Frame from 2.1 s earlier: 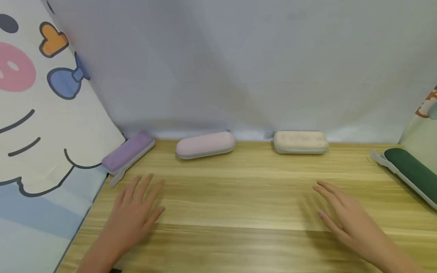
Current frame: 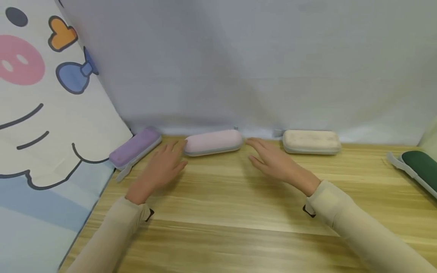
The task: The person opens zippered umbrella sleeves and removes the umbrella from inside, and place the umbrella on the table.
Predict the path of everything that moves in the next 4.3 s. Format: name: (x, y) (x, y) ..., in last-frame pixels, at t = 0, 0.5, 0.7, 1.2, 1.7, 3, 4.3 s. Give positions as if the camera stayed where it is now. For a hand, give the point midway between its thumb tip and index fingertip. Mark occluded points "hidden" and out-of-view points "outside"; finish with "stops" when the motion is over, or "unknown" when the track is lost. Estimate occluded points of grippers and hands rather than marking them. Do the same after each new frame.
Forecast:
pink zippered umbrella case: (213, 142) (213, 142) (214, 142) (214, 147) (218, 152) (239, 182) (259, 210)
left hand: (186, 149) (196, 145) (197, 145) (195, 147) (197, 152) (214, 180) (263, 194)
right hand: (243, 148) (235, 141) (234, 140) (234, 141) (237, 149) (262, 180) (280, 207)

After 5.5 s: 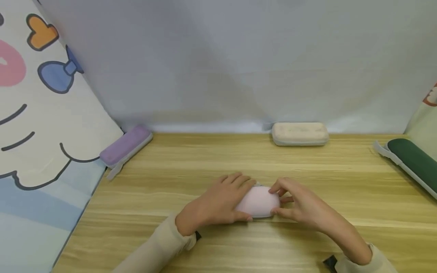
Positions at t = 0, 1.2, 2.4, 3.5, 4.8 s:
pink zippered umbrella case: (244, 202) (243, 204) (243, 202) (240, 196) (236, 195)
left hand: (250, 195) (249, 200) (249, 197) (245, 189) (240, 186)
right hand: (266, 200) (259, 183) (270, 188) (274, 190) (262, 199)

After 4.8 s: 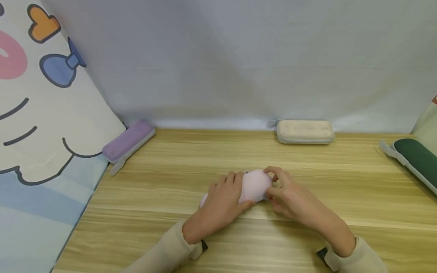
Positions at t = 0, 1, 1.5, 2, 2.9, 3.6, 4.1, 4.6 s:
pink zippered umbrella case: (240, 193) (240, 214) (241, 214) (246, 223) (249, 221) (248, 211) (245, 203) (245, 202)
left hand: (244, 185) (236, 207) (237, 216) (240, 229) (244, 222) (243, 210) (239, 202) (240, 200)
right hand: (266, 197) (263, 194) (264, 195) (262, 194) (260, 198) (260, 201) (260, 202) (262, 208)

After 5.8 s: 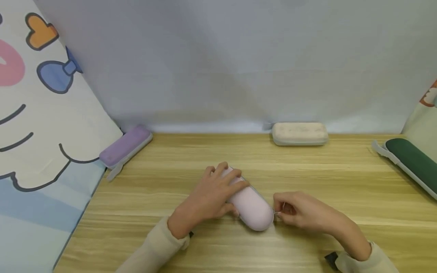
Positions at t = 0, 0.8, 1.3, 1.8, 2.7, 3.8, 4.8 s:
right hand: (271, 211) (272, 194) (275, 193) (279, 196) (284, 204) (276, 210) (255, 212)

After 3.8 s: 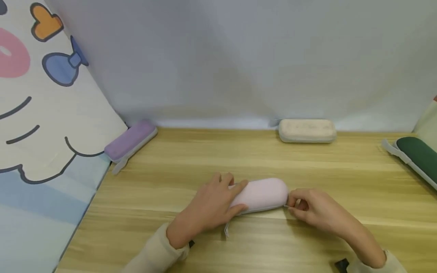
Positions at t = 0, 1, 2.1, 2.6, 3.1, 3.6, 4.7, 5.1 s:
pink zippered umbrella case: (251, 197) (250, 193) (251, 194) (251, 192) (254, 191) (261, 190) (270, 191) (271, 192)
left hand: (243, 192) (243, 188) (243, 189) (240, 187) (242, 186) (255, 197) (256, 203) (256, 196)
right hand: (281, 208) (260, 209) (246, 217) (251, 203) (261, 189) (269, 180) (275, 175) (276, 174)

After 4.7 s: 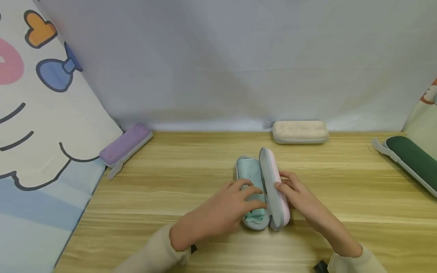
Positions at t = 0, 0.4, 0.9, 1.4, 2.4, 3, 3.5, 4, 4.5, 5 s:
pink zippered umbrella case: (265, 192) (266, 192) (266, 193) (266, 197) (264, 201) stops
mint green folded umbrella: (253, 191) (253, 195) (253, 196) (255, 202) (255, 209) (256, 207) (229, 175) (197, 141) (189, 133) (189, 138)
left hand: (251, 204) (251, 197) (253, 200) (257, 203) (255, 211) (255, 212) (236, 178) (206, 143) (197, 136) (199, 139)

